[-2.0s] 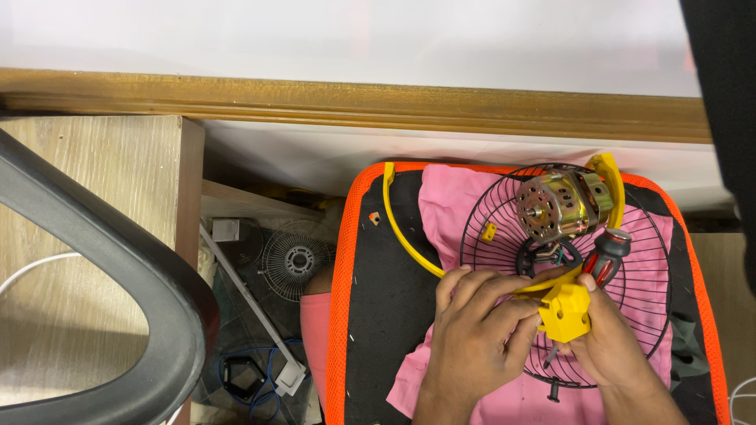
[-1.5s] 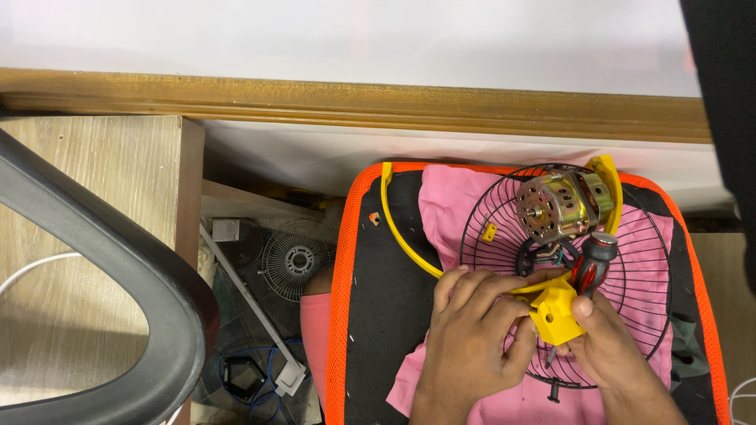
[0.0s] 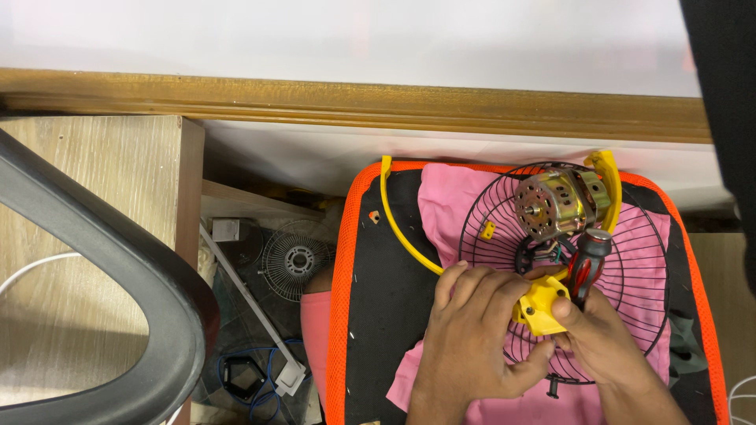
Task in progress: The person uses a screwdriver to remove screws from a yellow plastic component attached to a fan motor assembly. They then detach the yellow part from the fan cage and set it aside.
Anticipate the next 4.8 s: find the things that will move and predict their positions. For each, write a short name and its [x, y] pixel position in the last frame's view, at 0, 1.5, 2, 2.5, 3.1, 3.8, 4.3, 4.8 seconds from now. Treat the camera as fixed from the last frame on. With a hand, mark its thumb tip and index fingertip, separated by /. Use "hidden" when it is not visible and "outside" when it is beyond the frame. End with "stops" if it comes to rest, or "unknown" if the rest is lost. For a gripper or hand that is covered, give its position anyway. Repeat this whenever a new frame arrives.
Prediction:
red and black screwdriver: [584, 272] [578, 263] [578, 264] [579, 263] [575, 261] [584, 265] [602, 275] [593, 274]
left hand: [544, 346]/[521, 288] [564, 334]/[517, 274] [556, 332]/[518, 272] [556, 338]/[521, 271] [557, 336]/[518, 277] [560, 335]/[523, 277] [561, 346]/[522, 284] [527, 316]/[539, 272]
right hand: [563, 299]/[530, 280] [570, 273]/[527, 271] [563, 270]/[524, 270] [567, 268]/[523, 269] [566, 271]/[525, 272] [570, 275]/[534, 274] [593, 285]/[546, 273] [587, 287]/[552, 274]

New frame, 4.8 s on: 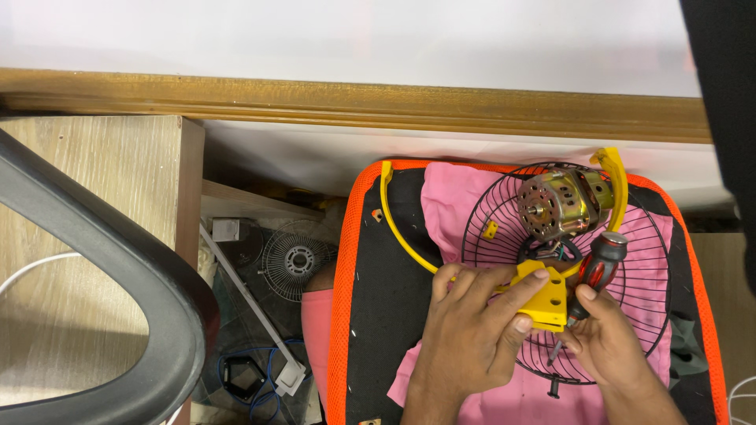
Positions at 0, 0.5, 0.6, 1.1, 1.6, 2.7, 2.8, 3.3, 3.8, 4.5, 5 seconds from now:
red and black screwdriver: [594, 274] [588, 270] [588, 270] [590, 268] [589, 268] [584, 269] [581, 270] [580, 273] [590, 281] [608, 282] [692, 327]
curved yellow plastic bracket: [508, 287] [503, 285] [503, 285] [506, 285] [506, 285] [516, 285] [517, 285] [519, 286] [529, 287] [533, 287] [539, 284]
yellow plastic mounting block: [542, 295] [538, 291] [539, 292] [544, 292] [543, 294] [544, 302] [542, 301] [543, 300] [545, 306] [545, 316] [546, 309]
left hand: [529, 316]/[540, 273] [525, 311]/[548, 283] [524, 310]/[545, 284] [530, 315]/[553, 292] [530, 320]/[553, 295] [552, 335]/[547, 315] [550, 333]/[545, 313] [551, 333]/[529, 281] [548, 331]/[525, 281] [560, 342]/[525, 289] [549, 318]/[523, 272]
right hand: [588, 287]/[553, 274] [582, 283]/[549, 269] [582, 282]/[548, 270] [583, 281]/[547, 272] [583, 281]/[547, 274] [573, 290]/[534, 271] [565, 296]/[531, 271] [546, 312]/[528, 273] [539, 319]/[535, 278] [569, 317]/[564, 282] [710, 353]/[686, 306]

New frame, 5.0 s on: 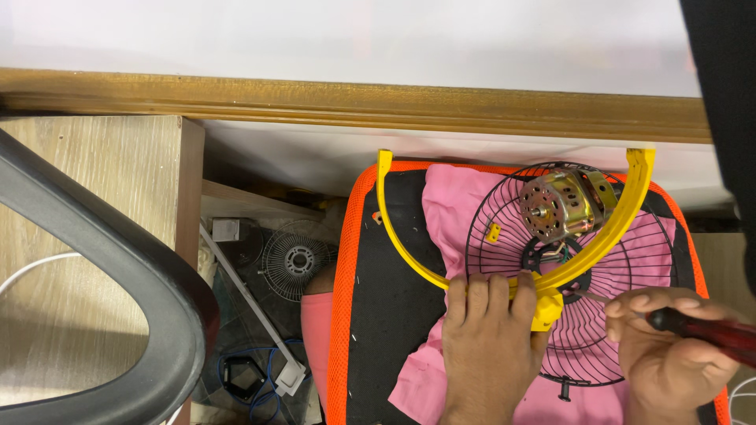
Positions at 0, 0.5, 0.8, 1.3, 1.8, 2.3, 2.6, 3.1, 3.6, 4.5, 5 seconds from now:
red and black screwdriver: [691, 327] [686, 381] [675, 374] [669, 365] [662, 372] [686, 362] [692, 377] [702, 341] [686, 333] [559, 342] [588, 335]
curved yellow plastic bracket: [539, 284] [541, 285] [538, 285] [539, 285] [538, 285] [541, 287] [542, 288] [543, 275] [536, 280] [513, 292] [511, 292]
yellow plastic mounting block: [546, 309] [548, 310] [546, 310] [546, 310] [545, 310] [548, 315] [551, 317] [545, 301] [545, 300] [537, 315] [522, 318]
left hand: [548, 318]/[523, 272] [539, 331]/[522, 275] [538, 330]/[521, 274] [541, 329]/[521, 276] [542, 325]/[519, 275] [550, 330]/[525, 278] [564, 330]/[527, 277] [551, 317]/[527, 263] [559, 306]/[516, 274] [531, 294]/[522, 288] [541, 304]/[539, 291]
right hand: [709, 353]/[685, 306] [722, 421]/[687, 359] [669, 400]/[661, 347] [578, 330]/[579, 317] [561, 331]/[583, 318] [579, 324]/[581, 300] [653, 341]/[612, 311] [622, 308]/[623, 305] [623, 307]/[600, 292] [573, 313]/[564, 294] [570, 319]/[561, 298]

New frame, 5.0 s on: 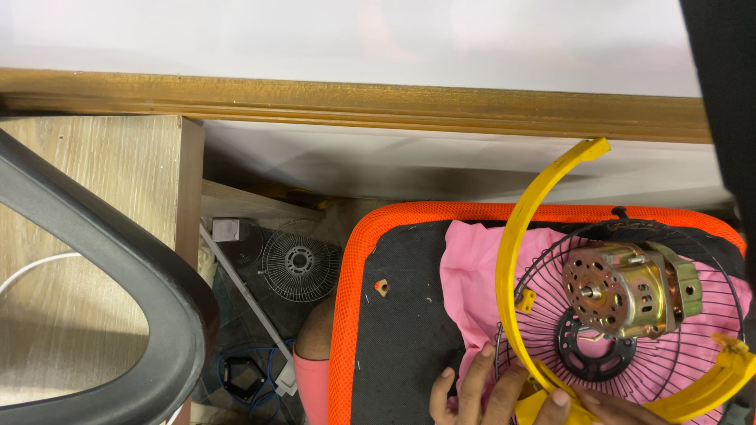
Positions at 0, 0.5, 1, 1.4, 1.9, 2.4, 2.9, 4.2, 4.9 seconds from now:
red and black screwdriver: [613, 408] [648, 402] [684, 396] [570, 357] [559, 356] [664, 409] hidden [552, 401] [528, 397]
curved yellow plastic bracket: [526, 358] [521, 350] [550, 350] [518, 344] [512, 339] [491, 359] [482, 385] [472, 325] [455, 320]
yellow plastic mounting block: [537, 410] [542, 401] [570, 422] [553, 424] [543, 419] outside outside [437, 372] [431, 364]
left hand: [561, 392]/[560, 381] [552, 378]/[541, 368] [557, 379]/[543, 373] [551, 404]/[567, 392] [546, 424]/[557, 394] outside/[512, 417] outside [475, 382]/[456, 339] [463, 384]/[425, 326]
right hand: [593, 387]/[584, 361] [581, 406]/[572, 377] [608, 413]/[594, 382] [577, 407]/[561, 371] [566, 399]/[541, 359] [665, 414]/[635, 375] outside/[755, 371] outside/[543, 401] outside/[541, 422]

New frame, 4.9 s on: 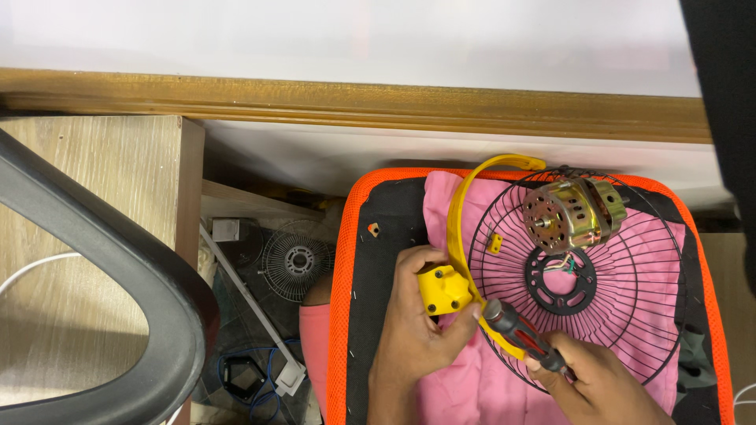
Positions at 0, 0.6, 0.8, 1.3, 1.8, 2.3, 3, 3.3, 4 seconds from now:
red and black screwdriver: [526, 338] [523, 333] [520, 334] [522, 333] [532, 336] [547, 344] [547, 344] [548, 345] [537, 343]
yellow plastic mounting block: [444, 290] [450, 293] [453, 294] [438, 277] [446, 280] [454, 288] [457, 290] [457, 288] [469, 294]
left hand: [472, 308]/[438, 257] [476, 322]/[452, 266] [485, 326]/[452, 267] [462, 294]/[427, 249] [466, 299]/[433, 252] [469, 306]/[442, 257] [482, 314]/[448, 258] [483, 314]/[443, 255] [494, 317]/[464, 268]
right hand: [528, 368]/[537, 358] [522, 362]/[532, 350] [524, 363]/[529, 349] [525, 363]/[526, 343] [529, 365]/[533, 352] [542, 369]/[550, 367] [543, 375]/[544, 353] [545, 375]/[550, 354] [534, 373]/[534, 353]

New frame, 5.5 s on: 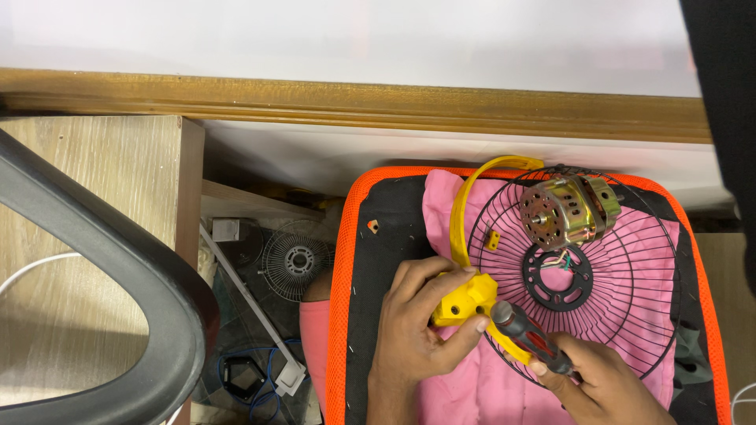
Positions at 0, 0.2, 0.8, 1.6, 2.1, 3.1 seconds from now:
red and black screwdriver: [532, 338] [531, 337] [522, 341] [523, 337] [524, 338] [491, 358]
yellow plastic mounting block: [465, 299] [468, 300] [465, 299] [451, 302] [453, 304] [418, 278]
left hand: [487, 322]/[469, 274] [487, 322]/[472, 276] [481, 320]/[467, 278] [467, 321]/[457, 266] [466, 328]/[453, 268] [424, 297]/[409, 246]
right hand: [529, 372]/[529, 350] [533, 372]/[529, 347] [527, 371]/[531, 355] [524, 368]/[530, 353] [527, 370]/[526, 350] [516, 376]/[514, 349]

